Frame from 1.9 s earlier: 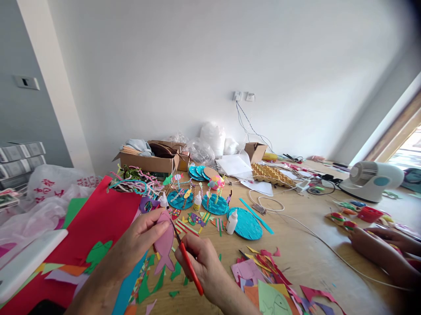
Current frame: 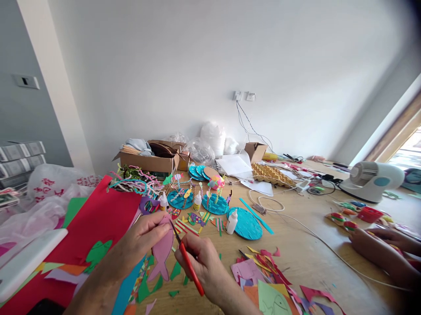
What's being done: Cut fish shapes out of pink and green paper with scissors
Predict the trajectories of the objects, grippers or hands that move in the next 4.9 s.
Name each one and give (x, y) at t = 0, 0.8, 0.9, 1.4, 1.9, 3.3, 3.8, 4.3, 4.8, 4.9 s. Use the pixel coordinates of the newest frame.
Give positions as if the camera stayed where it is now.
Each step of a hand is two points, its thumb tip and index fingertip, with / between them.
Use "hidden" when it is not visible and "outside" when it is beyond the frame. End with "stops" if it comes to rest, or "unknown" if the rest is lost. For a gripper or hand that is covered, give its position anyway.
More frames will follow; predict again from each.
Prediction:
red-handled scissors: (187, 257) (187, 257) (187, 257) (186, 257) (188, 257) (187, 259) (187, 260) (193, 263) (197, 265) (199, 258)
pink paper fish cutout: (162, 249) (163, 249) (162, 249) (160, 249) (163, 250) (155, 255) (144, 259) (143, 266) (144, 270) (146, 267)
left hand: (174, 224)/(162, 237) (175, 222)/(168, 237) (174, 221)/(165, 236) (172, 221)/(168, 234) (174, 223)/(168, 237) (172, 227)/(166, 243) (166, 234)/(155, 249) (168, 244)/(152, 251) (170, 252)/(155, 258) (171, 247)/(155, 254)
right hand: (175, 251)/(188, 263) (172, 247)/(186, 262) (173, 247)/(187, 263) (174, 250)/(186, 263) (176, 249)/(187, 263) (171, 252)/(188, 263) (171, 260)/(192, 266) (181, 263)/(200, 269) (187, 263)/(204, 269) (186, 258)/(204, 265)

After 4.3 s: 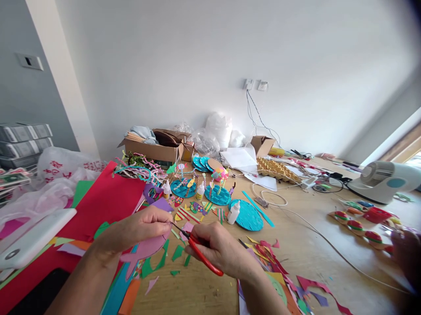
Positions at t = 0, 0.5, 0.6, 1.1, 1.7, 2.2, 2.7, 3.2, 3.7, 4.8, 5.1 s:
red-handled scissors: (195, 248) (200, 250) (202, 244) (202, 252) (214, 261) (217, 261) (244, 247) (255, 246) (238, 250) (216, 216) (215, 204)
pink paper fish cutout: (147, 247) (148, 250) (150, 247) (158, 226) (143, 229) (99, 227) (104, 230) (108, 234) stops
pink paper piece with fish drawing: (187, 227) (187, 227) (187, 227) (187, 227) (187, 227) (187, 227) (187, 227) (187, 227) (210, 239) hidden (222, 188)
left hand: (172, 228)/(156, 234) (174, 236)/(159, 240) (175, 231)/(159, 237) (169, 206)/(166, 215) (152, 212)/(153, 217) (115, 217)/(116, 211) (140, 211)/(146, 208) (197, 235)/(199, 227) (199, 236)/(201, 229) (192, 205)/(184, 207) (187, 201)/(187, 203)
right hand: (184, 247)/(202, 253) (189, 247)/(206, 254) (189, 242)/(206, 250) (192, 252)/(207, 256) (203, 257)/(219, 267) (207, 254)/(216, 266) (235, 237)/(236, 253) (245, 234)/(247, 251) (229, 240)/(235, 255) (199, 218)/(209, 217) (198, 206)/(207, 204)

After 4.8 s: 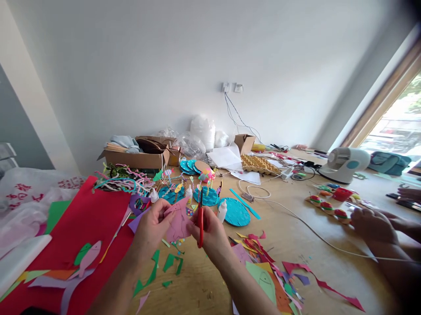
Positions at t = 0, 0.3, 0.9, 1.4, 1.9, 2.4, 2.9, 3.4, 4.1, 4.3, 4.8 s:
red-handled scissors: (201, 219) (198, 207) (192, 205) (183, 221) (171, 238) stops
pink paper piece with fish drawing: (177, 220) (173, 206) (162, 194) (140, 191) (131, 192) (135, 194) stops
right hand: (183, 224)/(195, 220) (181, 212)/(191, 208) (175, 210)/(183, 207) (172, 216)/(176, 222) (160, 230)/(166, 237) (160, 229)/(165, 237) (160, 228)/(166, 236) (160, 229)/(165, 236) (162, 226)/(167, 236) (163, 228)/(168, 238) (159, 223)/(169, 239)

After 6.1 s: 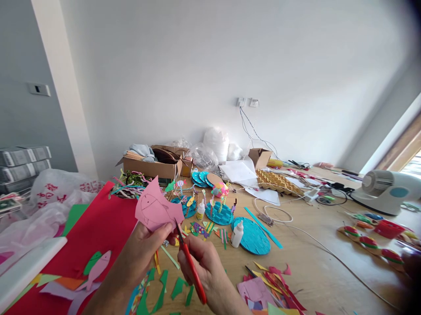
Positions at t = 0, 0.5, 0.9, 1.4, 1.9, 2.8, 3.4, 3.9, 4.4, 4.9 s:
pink paper piece with fish drawing: (157, 208) (156, 209) (156, 209) (159, 210) (160, 210) (161, 210) (161, 211) (163, 210) (164, 212) (164, 214)
left hand: (173, 222)/(175, 225) (172, 226)/(175, 228) (171, 226)/(175, 227) (169, 226)/(174, 228) (166, 226)/(170, 233) (165, 226)/(171, 232) (165, 220)/(163, 232) (173, 220)/(161, 236) stops
right hand: (172, 250)/(186, 267) (176, 254)/(188, 270) (174, 254)/(189, 268) (174, 255)/(190, 268) (174, 257)/(190, 269) (174, 258)/(189, 269) (174, 257)/(188, 268) (170, 251)/(181, 268) (169, 249)/(182, 268) (171, 247)/(182, 268)

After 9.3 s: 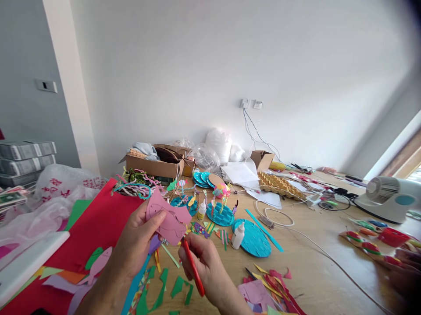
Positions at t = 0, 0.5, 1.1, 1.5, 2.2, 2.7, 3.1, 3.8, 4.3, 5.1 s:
red-handled scissors: (191, 260) (200, 258) (200, 258) (200, 261) (196, 265) (196, 269) stops
pink paper piece with fish drawing: (168, 218) (174, 218) (170, 224) (173, 227) (179, 226) (181, 226) (180, 226) (178, 229) (179, 228) (178, 233)
left hand: (171, 209)/(170, 208) (173, 213)/(171, 207) (169, 222)/(169, 203) (171, 221)/(167, 232) (175, 218)/(171, 230) (179, 219)/(174, 234) (179, 220)/(179, 231) (176, 218)/(176, 232) (178, 219)/(184, 226) (177, 221)/(182, 233)
right hand: (176, 246)/(186, 263) (186, 238)/(187, 258) (180, 242)/(192, 261) (182, 246)/(191, 264) (182, 246)/(182, 266) (178, 248)/(176, 263) (177, 245)/(181, 267) (177, 245)/(179, 266) (176, 245)/(186, 270) (176, 247)/(181, 269)

